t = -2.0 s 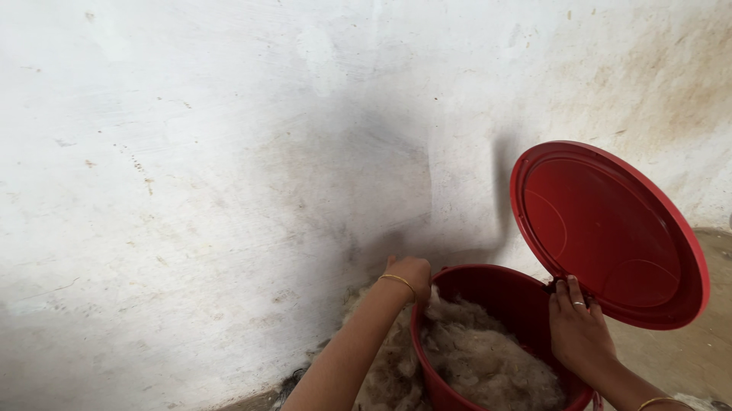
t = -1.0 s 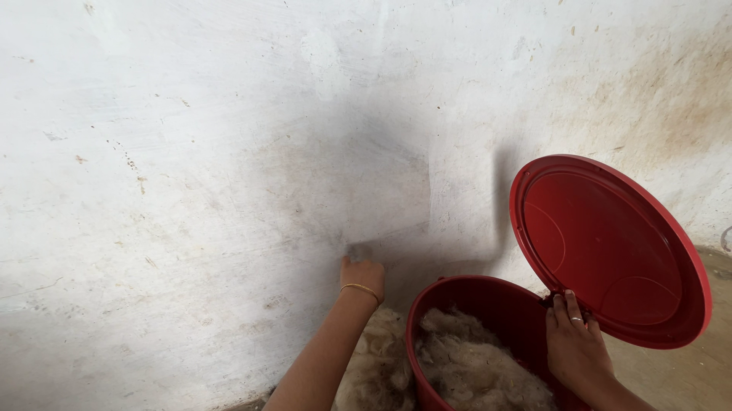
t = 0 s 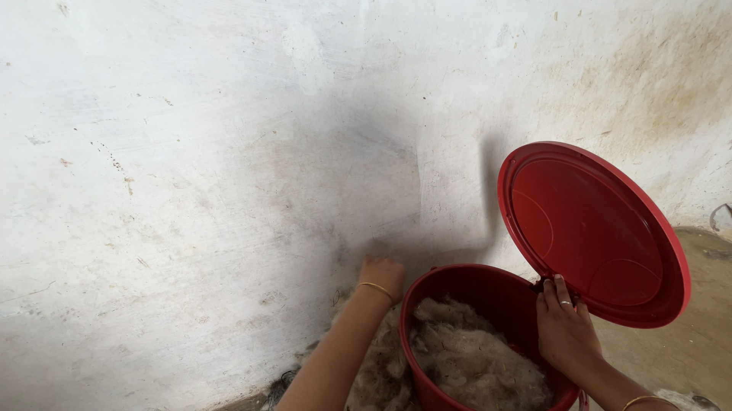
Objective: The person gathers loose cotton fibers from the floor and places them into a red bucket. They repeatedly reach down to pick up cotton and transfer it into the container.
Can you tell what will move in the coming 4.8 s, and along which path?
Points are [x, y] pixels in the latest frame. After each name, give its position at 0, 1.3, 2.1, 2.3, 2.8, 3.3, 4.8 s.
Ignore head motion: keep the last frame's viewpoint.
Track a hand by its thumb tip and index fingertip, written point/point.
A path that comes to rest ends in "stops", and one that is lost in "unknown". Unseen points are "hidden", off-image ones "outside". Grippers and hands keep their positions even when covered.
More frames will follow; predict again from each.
long wispy cotton tuft: [435, 311] [426, 305] [389, 281] [371, 292] hidden hidden hidden
left hand: [396, 289]/[392, 285] [397, 286]/[402, 288] [362, 262]/[361, 267] [343, 298]/[339, 291] [375, 284]/[366, 281] [436, 316]/[436, 316] [355, 304]/[356, 292]

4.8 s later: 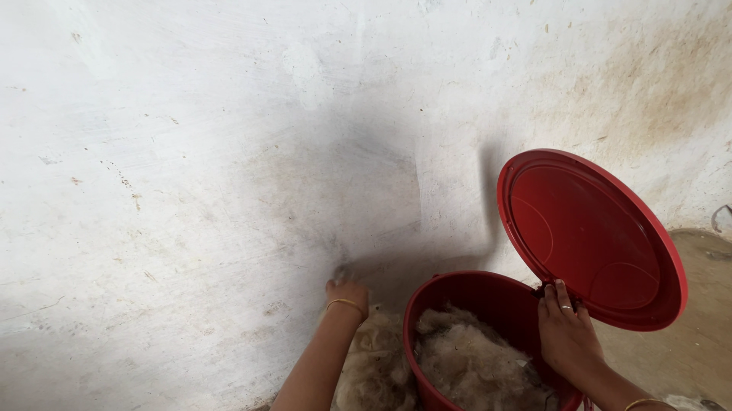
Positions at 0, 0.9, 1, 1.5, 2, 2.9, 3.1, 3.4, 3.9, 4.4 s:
red plastic bucket with hinged lid: [495, 345] [496, 347] [495, 348] [494, 348] [503, 341] [494, 333] stops
small cotton tuft: hidden [451, 317] [443, 311] [372, 280] hidden hidden hidden hidden hidden hidden
left hand: [358, 312]/[358, 300] [439, 311]/[442, 310] [428, 301]/[432, 302] [359, 271]/[356, 272] [363, 265]/[363, 265] [440, 308]/[442, 310] [440, 327]/[440, 314] [431, 313]/[432, 317] [432, 310]/[431, 309] [431, 296]/[429, 297]
right hand: [557, 330]/[548, 299] [554, 332]/[549, 298] [555, 333]/[550, 299] [555, 332]/[547, 300] [555, 329]/[551, 293] [538, 324]/[539, 282] [535, 319]/[536, 276] [531, 319]/[534, 276] [532, 323]/[537, 286] [527, 321]/[533, 278]

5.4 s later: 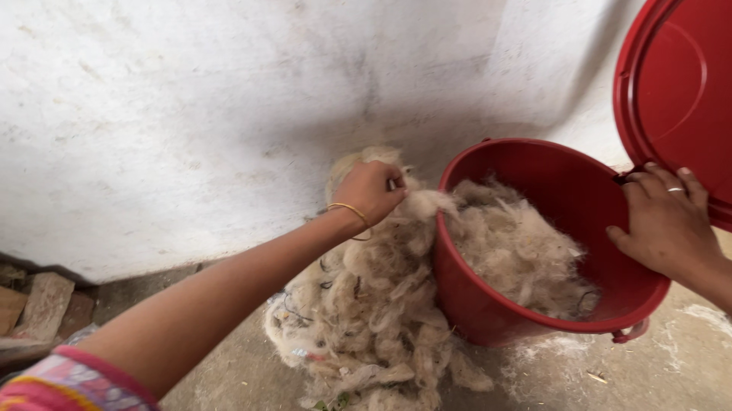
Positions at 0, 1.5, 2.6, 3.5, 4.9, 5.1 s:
red plastic bucket with hinged lid: [544, 242] [539, 247] [542, 231] [540, 226] [548, 220] [548, 218]
left hand: [405, 189]/[402, 187] [488, 223]/[498, 211] [503, 193]/[497, 199] [380, 179]/[374, 176] [383, 185]/[381, 187] [361, 191]/[359, 195]
right hand: [613, 232]/[634, 184] [603, 234]/[629, 190] [614, 221]/[628, 174] [616, 220]/[632, 172] [621, 212]/[633, 168] [625, 214]/[637, 170]

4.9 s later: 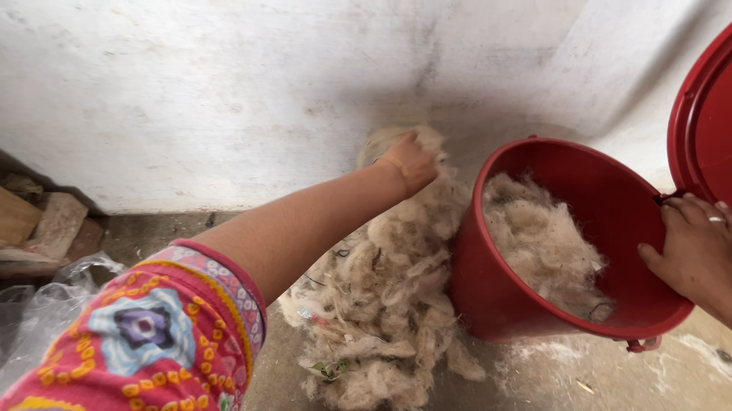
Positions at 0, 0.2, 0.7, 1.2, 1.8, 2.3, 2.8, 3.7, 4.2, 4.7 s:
left hand: [418, 177]/[415, 179] [394, 179]/[392, 183] [483, 175]/[477, 172] [481, 221]/[484, 210] [489, 160]/[486, 163] [397, 173]/[393, 171] [500, 178]/[503, 181] [507, 186]/[505, 190] [421, 123]/[426, 129] [434, 139]/[432, 139]

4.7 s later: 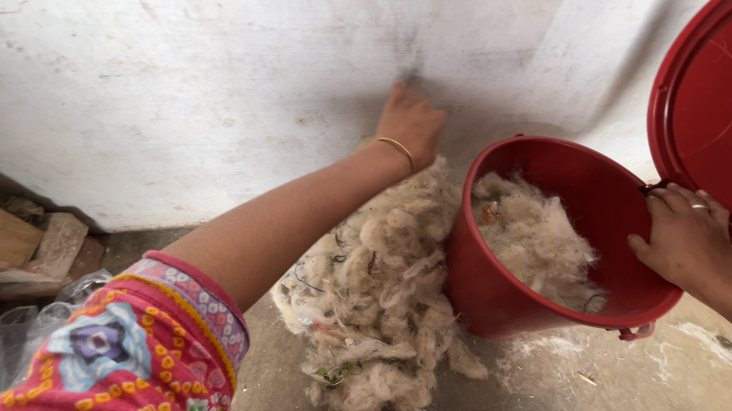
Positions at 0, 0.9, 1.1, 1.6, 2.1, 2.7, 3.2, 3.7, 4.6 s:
small cotton tuft: hidden [522, 200] [508, 192] [464, 147] [427, 165] hidden hidden hidden hidden
left hand: [425, 139]/[423, 139] [510, 181]/[509, 187] [503, 164]/[501, 172] [444, 128]/[442, 132] [392, 168]/[385, 167] [449, 139]/[454, 136] [474, 226]/[475, 223] [477, 185]/[481, 182] [376, 129]/[385, 123]

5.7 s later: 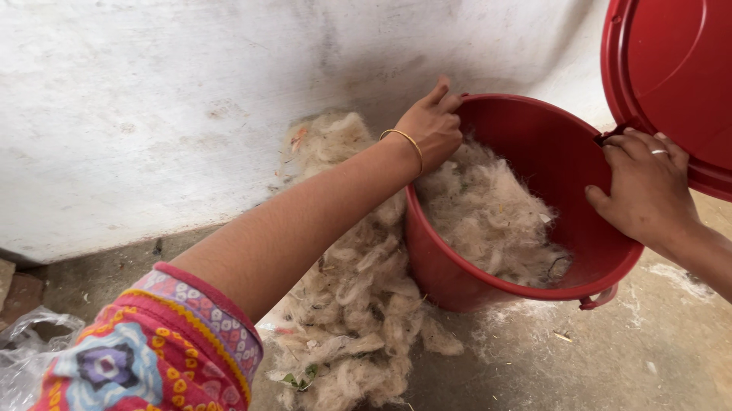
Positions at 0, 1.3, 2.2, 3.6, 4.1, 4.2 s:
left hand: [442, 147]/[432, 144] [331, 137]/[322, 142] [489, 168]/[495, 169] [322, 109]/[318, 116] [357, 134]/[353, 139] [390, 131]/[385, 134]

